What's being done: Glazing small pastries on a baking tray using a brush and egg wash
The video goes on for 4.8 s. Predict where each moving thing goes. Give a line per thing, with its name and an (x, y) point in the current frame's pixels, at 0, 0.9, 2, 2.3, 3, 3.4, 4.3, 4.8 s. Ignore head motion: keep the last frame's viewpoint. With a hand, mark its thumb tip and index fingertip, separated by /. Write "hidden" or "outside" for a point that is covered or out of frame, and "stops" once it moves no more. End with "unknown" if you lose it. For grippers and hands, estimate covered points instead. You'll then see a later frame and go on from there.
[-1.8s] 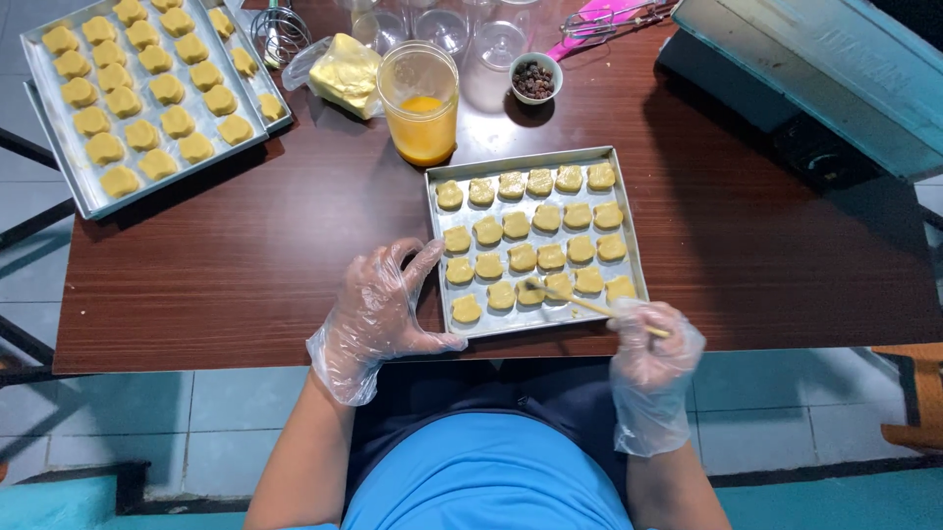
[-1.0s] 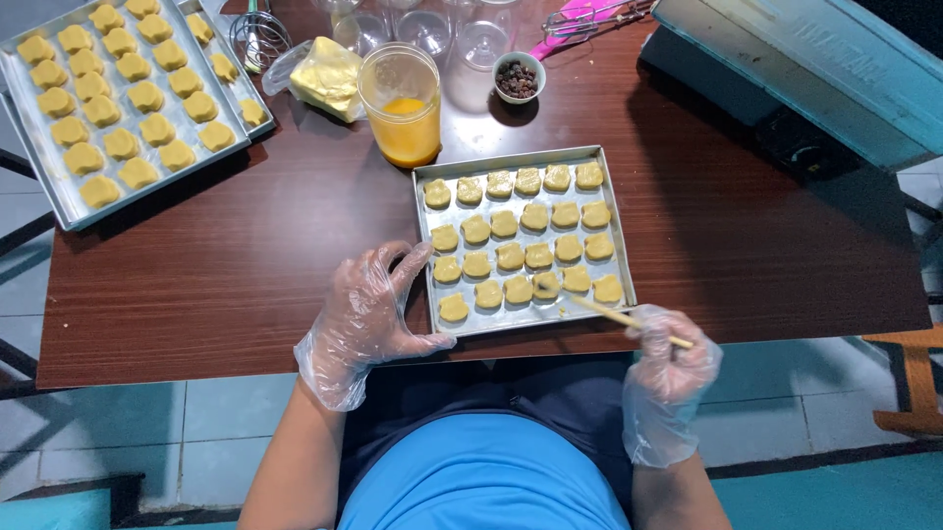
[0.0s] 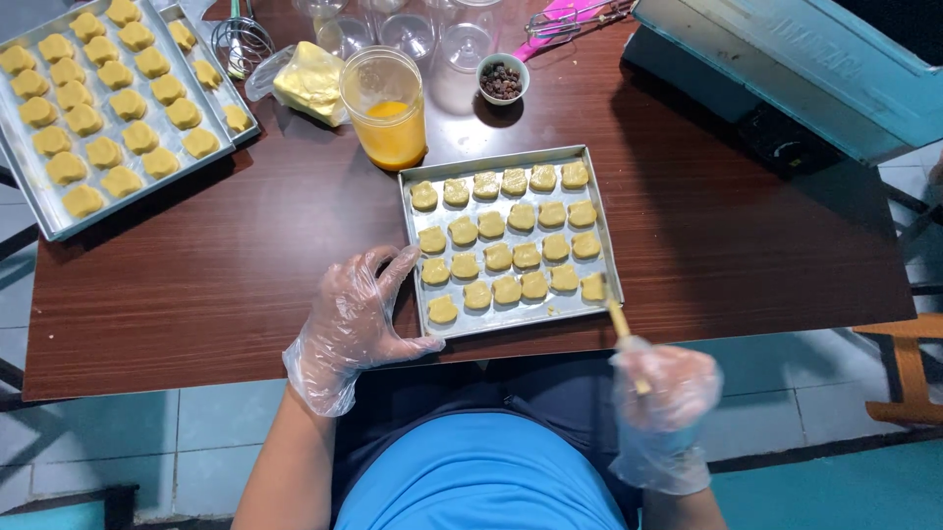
small wooden-handled pastry brush: (625, 336) (587, 256) (582, 219) (580, 217) (562, 218) (550, 218) (517, 233) (532, 217)
right hand: (621, 354)/(628, 355) (623, 240)/(613, 252) (612, 203)/(609, 214) (613, 201)/(611, 208) (594, 205)/(592, 212) (587, 205)/(580, 214) (536, 220)/(531, 232) (555, 209)/(547, 225)

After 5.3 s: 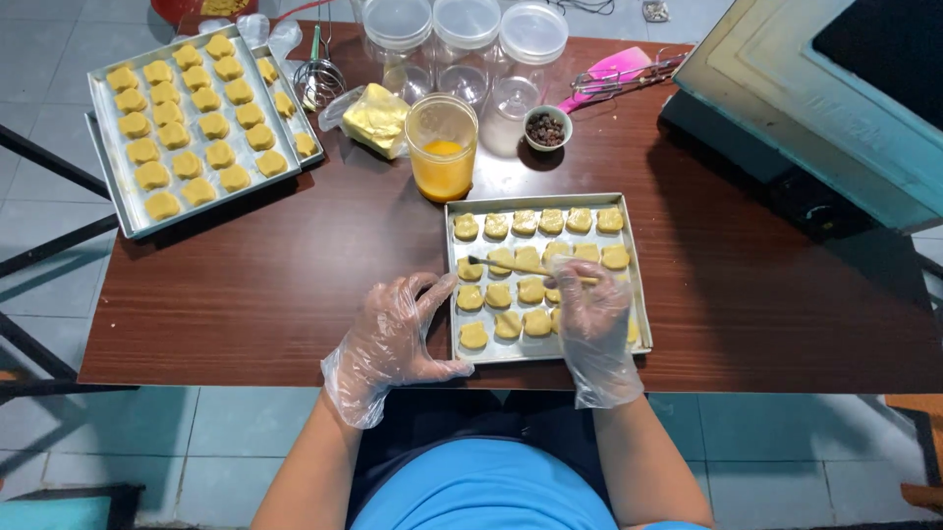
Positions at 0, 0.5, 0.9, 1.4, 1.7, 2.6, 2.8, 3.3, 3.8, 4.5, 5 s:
small wooden-handled pastry brush: (532, 271) (537, 266) (549, 293) (531, 301) (534, 294) (546, 321) (539, 332) (570, 335) (590, 329) (618, 348) (664, 339)
right hand: (556, 263)/(558, 271) (550, 266)/(546, 275) (572, 289)/(563, 306) (556, 293)/(555, 312) (556, 289)/(549, 309) (567, 321)/(563, 336) (562, 326)/(563, 344) (600, 326)/(599, 350) (614, 331)/(609, 350) (656, 343)/(656, 363) (700, 337)/(703, 355)

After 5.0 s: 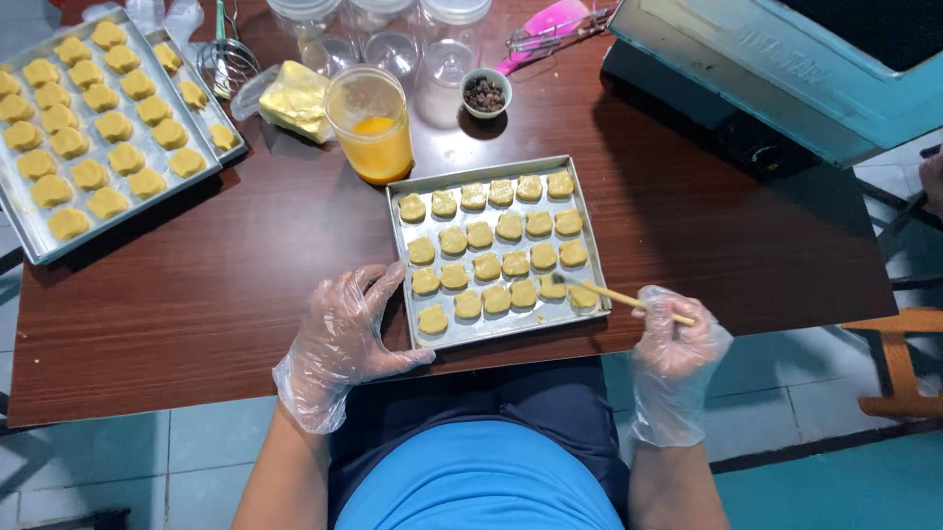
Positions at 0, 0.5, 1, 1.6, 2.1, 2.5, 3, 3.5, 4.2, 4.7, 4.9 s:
small wooden-handled pastry brush: (623, 299) (666, 313) (637, 272) (621, 252) (615, 189) (592, 184) (572, 195) (566, 188) (516, 205) (504, 204) (485, 212)
right hand: (657, 293)/(661, 310) (701, 310)/(695, 330) (673, 271)/(665, 288) (635, 255)/(635, 268) (636, 194)/(627, 201) (602, 178)/(598, 194) (586, 182)/(584, 202) (581, 187)/(577, 192) (525, 215)/(518, 208) (516, 217)/(509, 208) (499, 217)/(494, 213)

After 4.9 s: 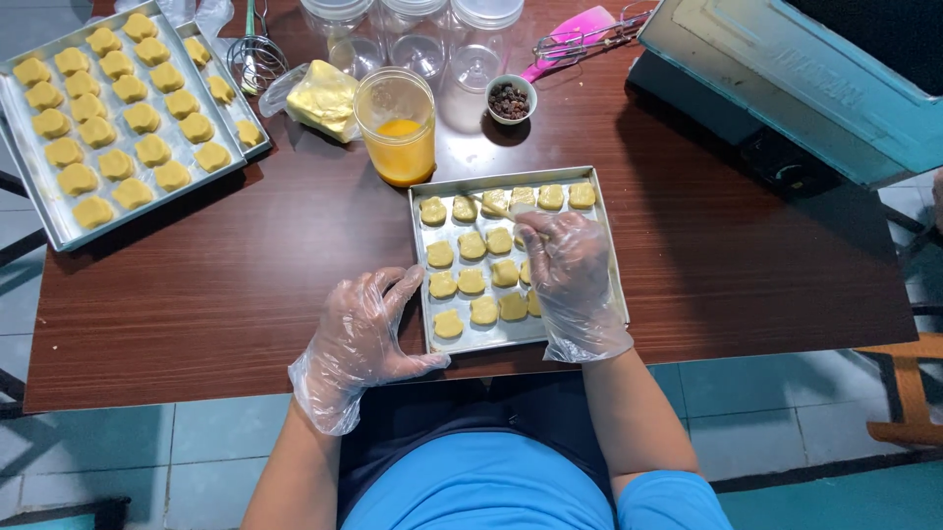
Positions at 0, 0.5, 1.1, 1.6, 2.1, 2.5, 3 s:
small wooden-handled pastry brush: (508, 219) (478, 223) (483, 220) (475, 224) (483, 228) (505, 274) (532, 273)
right hand: (522, 225)/(517, 221) (492, 233)/(484, 224) (496, 227)/(490, 220) (492, 236)/(483, 228) (500, 237)/(492, 233) (520, 274)/(512, 282) (553, 266)/(547, 277)

